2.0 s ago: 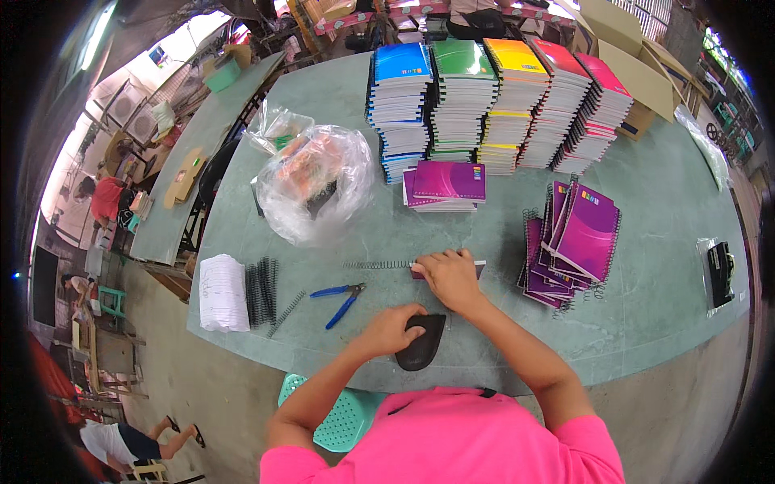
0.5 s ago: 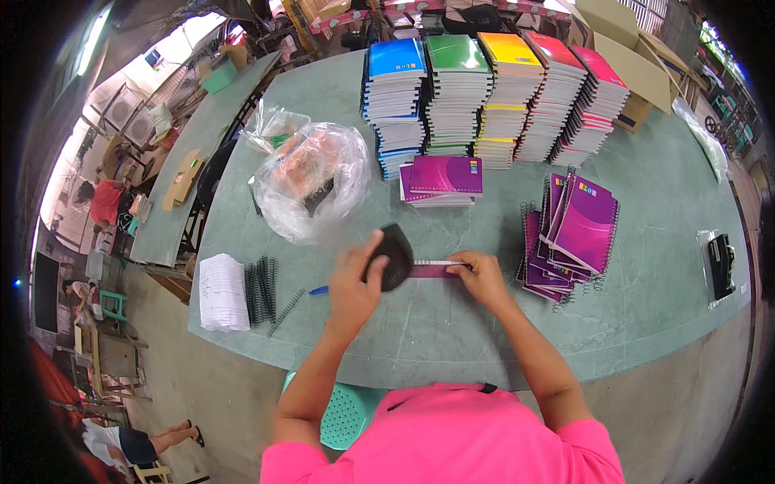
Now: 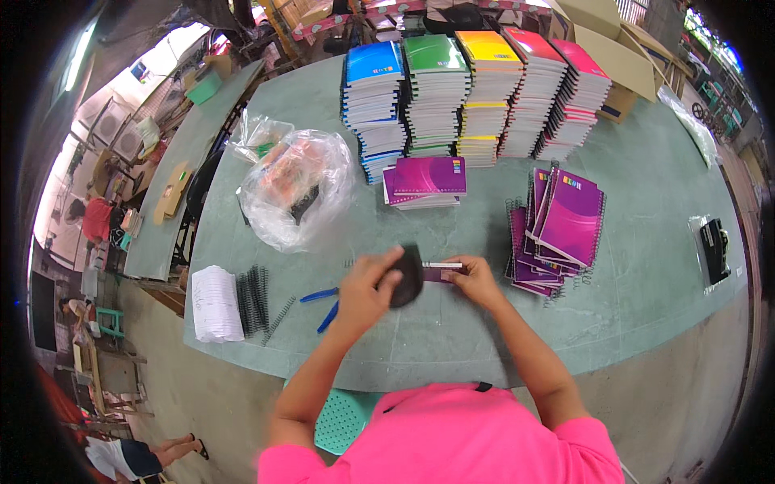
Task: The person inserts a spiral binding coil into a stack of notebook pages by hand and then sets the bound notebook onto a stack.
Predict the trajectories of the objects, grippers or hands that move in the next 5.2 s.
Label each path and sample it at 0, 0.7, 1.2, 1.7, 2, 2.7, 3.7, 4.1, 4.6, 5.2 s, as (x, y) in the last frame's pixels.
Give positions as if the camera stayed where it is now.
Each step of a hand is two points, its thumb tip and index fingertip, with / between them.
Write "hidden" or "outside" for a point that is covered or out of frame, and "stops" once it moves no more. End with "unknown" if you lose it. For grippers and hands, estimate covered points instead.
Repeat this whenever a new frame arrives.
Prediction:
black rubber pad: (404, 276) (423, 352) stops
purple notebook: (429, 271) (415, 275) (415, 280) (412, 282) (409, 284) (428, 234) (442, 232) stops
purple notebook: (430, 175) (430, 175) (430, 175) (430, 175) (430, 175) (430, 175) (429, 199) (402, 313) (423, 276) (424, 279)
black spiral coil: (390, 263) (396, 269) (404, 275) (405, 275) (403, 275) (422, 247) (436, 250) stops
black spiral coil: (279, 321) (279, 321) (279, 321) (279, 321) (279, 321) (279, 321) (279, 321) (279, 321) (296, 304) (370, 322)
left hand: (392, 277)/(395, 255) (425, 306)/(423, 288) (418, 286)/(410, 273) (436, 286)/(437, 269) (443, 286)/(446, 277) (386, 248)/(393, 232) (395, 216)/(399, 204) (386, 306)/(384, 299) (313, 296)/(312, 290) (378, 289)/(377, 291)
right hand: (440, 276)/(435, 267) (427, 279)/(422, 270) (434, 279)/(428, 271) (441, 287)/(439, 283) (443, 287)/(443, 282) (454, 257)/(449, 245) (451, 268)/(444, 244) (406, 307)/(409, 299) (409, 282)/(406, 273) (403, 287)/(397, 281)

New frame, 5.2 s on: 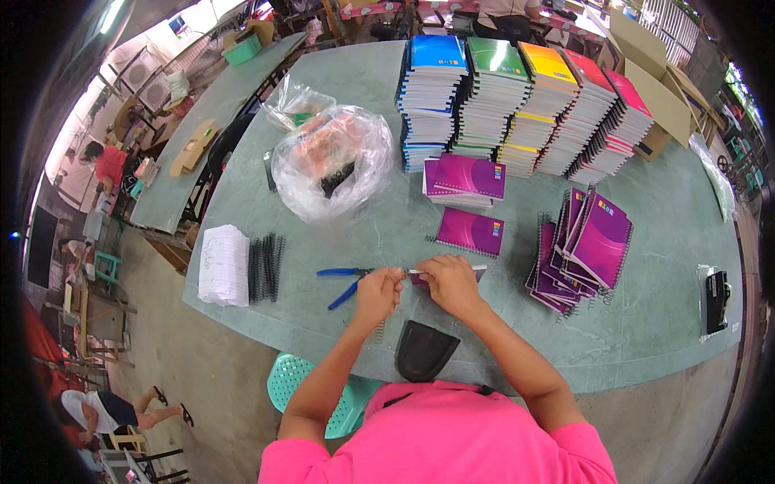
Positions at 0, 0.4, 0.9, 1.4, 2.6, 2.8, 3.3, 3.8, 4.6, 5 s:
black rubber pad: (425, 351) (425, 351) (425, 351) (425, 351) (424, 294) (428, 277) (429, 265) (443, 280) (428, 337) (428, 337)
purple notebook: (448, 275) (445, 274) (461, 266) (455, 280) (451, 271) (454, 275) (450, 277) (446, 280) stops
black spiral coil: (387, 309) (385, 279) (395, 274) (391, 271) (399, 259) (417, 251) (427, 254) (428, 266) (434, 278) (434, 275)
left hand: (398, 277)/(396, 279) (405, 279)/(402, 262) (405, 275)/(396, 271) (399, 275)/(394, 267) (412, 283)/(417, 262) (411, 275)/(413, 254) (414, 272)/(418, 250) (428, 280)/(433, 260) (449, 291)/(451, 274) (465, 289)/(473, 281)
right hand: (424, 279)/(420, 272) (424, 278)/(419, 272) (432, 273)/(426, 257) (422, 279)/(422, 268) (457, 279)/(454, 269) (458, 281)/(456, 272) (453, 286)/(449, 273) (451, 291)/(443, 276) (455, 290)/(450, 279) (457, 290)/(453, 284)

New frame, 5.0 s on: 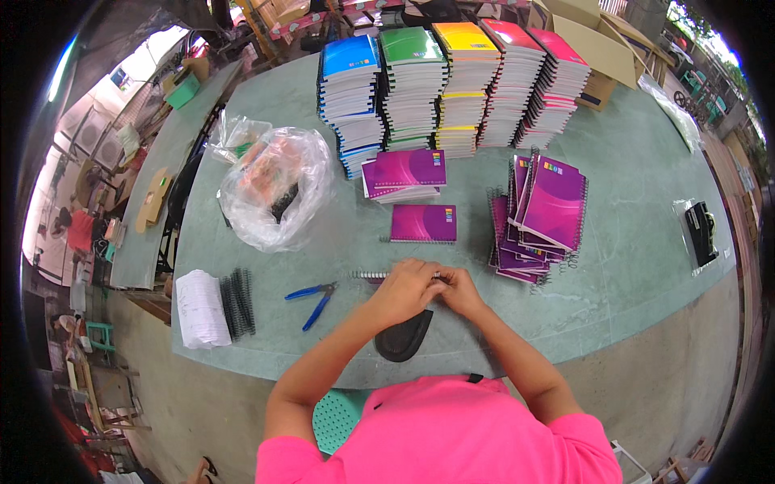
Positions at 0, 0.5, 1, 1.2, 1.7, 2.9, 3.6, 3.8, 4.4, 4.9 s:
purple notebook: (404, 278) (401, 280) (409, 251) (423, 264) (419, 221) (417, 229) stops
purple notebook: (411, 167) (411, 167) (411, 167) (411, 167) (411, 167) (398, 177) (417, 277) stops
black spiral coil: (392, 276) (391, 276) (410, 250) (449, 265) (418, 203) (422, 208) stops
black spiral coil: hidden hidden hidden hidden hidden hidden (252, 319) (252, 304) (365, 285) (360, 282)
left hand: (428, 282)/(434, 272) (431, 287)/(431, 274) (400, 282)/(396, 267) (434, 301)/(431, 276) (396, 229)/(392, 226) (404, 217)/(404, 200) (260, 296)/(253, 297) (263, 287)/(254, 283) (370, 293)/(365, 284) (369, 287)/(363, 278)
right hand: (423, 284)/(418, 279) (425, 286)/(422, 279) (438, 267)/(439, 260) (432, 275)/(427, 272) (436, 232)/(445, 215) (442, 255)/(439, 234) (421, 277)/(417, 273) (419, 276)/(417, 270) (390, 279)/(388, 270) (387, 283)/(384, 275)

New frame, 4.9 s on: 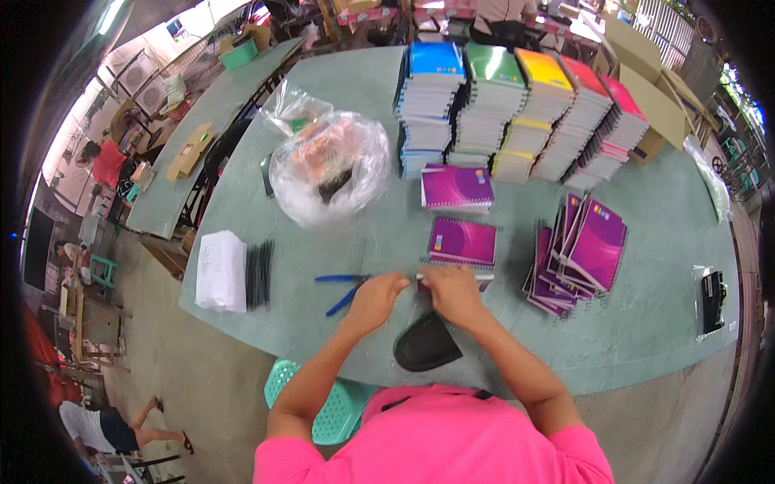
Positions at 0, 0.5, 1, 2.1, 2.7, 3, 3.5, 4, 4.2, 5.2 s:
purple notebook: (455, 282) (455, 280) (452, 275) (451, 281) (482, 277) (482, 289) (479, 290) (474, 290) (474, 290) (484, 288)
black spiral coil: (394, 280) (397, 280) (390, 273) (395, 278) (419, 271) (416, 283) (418, 284) (404, 282) (406, 282) (416, 286)
black spiral coil: hidden hidden hidden (379, 278) (401, 265) (405, 262) (402, 253) (356, 252) (362, 254) (369, 255)
left hand: (404, 287)/(400, 277) (401, 284)/(396, 275) (375, 288)/(376, 276) (377, 303)/(388, 263) (400, 276)/(415, 255) (379, 247)/(376, 229) (390, 276)/(382, 272) (374, 263)/(370, 256) (367, 269)/(367, 259) (368, 276)/(368, 266)
right hand: (422, 287)/(422, 278) (417, 283)/(421, 272) (417, 280)/(417, 272) (441, 267)/(445, 261) (454, 275)/(452, 269) (459, 284)/(458, 275) (454, 289)/(453, 282) (451, 293)/(445, 281) (451, 293)/(446, 282) (458, 286)/(446, 276)

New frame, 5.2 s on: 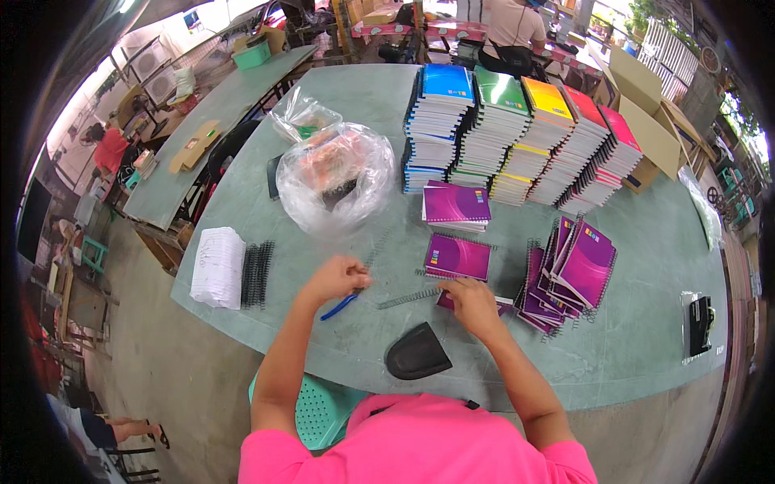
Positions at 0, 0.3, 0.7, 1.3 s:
black rubber pad: (417, 352) (417, 352) (417, 352) (412, 293)
purple notebook: (475, 302) (455, 301) (451, 298) (447, 293)
black spiral coil: (409, 298) (398, 293) (398, 287) (406, 280)
left hand: (364, 284)/(363, 275) (404, 295)/(399, 280) (419, 309)/(414, 285) (401, 301)/(401, 279)
right hand: (450, 300)/(439, 289) (430, 299)/(422, 287) (424, 298)/(426, 285) (455, 295)/(452, 287)

